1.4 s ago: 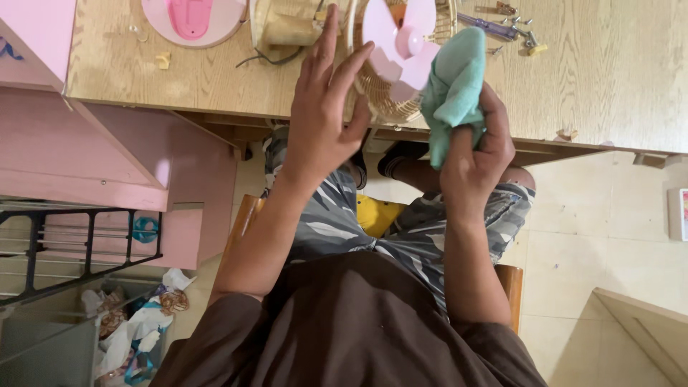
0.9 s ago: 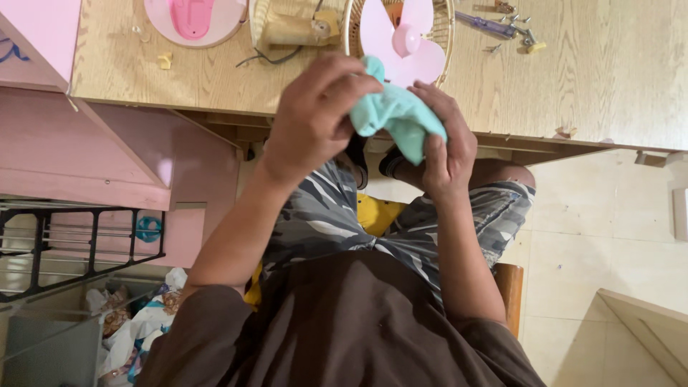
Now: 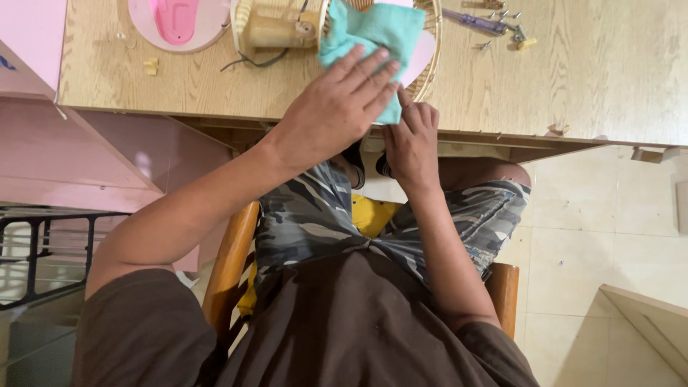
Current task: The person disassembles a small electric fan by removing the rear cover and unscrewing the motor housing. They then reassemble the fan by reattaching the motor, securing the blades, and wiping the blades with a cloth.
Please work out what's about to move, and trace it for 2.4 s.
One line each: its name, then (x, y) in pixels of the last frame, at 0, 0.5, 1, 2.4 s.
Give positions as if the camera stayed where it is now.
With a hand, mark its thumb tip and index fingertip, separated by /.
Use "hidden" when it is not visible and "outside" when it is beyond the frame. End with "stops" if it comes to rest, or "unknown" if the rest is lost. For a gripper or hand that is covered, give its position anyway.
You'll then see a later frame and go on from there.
teal cleaning cloth: (374, 43) (382, 64) (418, 32) (293, 95)
cream fan guard with pink blades: (387, 48) (379, 42) (395, 63) (397, 44)
left hand: (366, 102)/(390, 77) (390, 124)/(399, 97) (400, 28)/(406, 15) (275, 98)/(271, 58)
right hand: (385, 126)/(388, 108) (381, 130)/(384, 108) (384, 122)/(379, 90) (424, 91)/(415, 78)

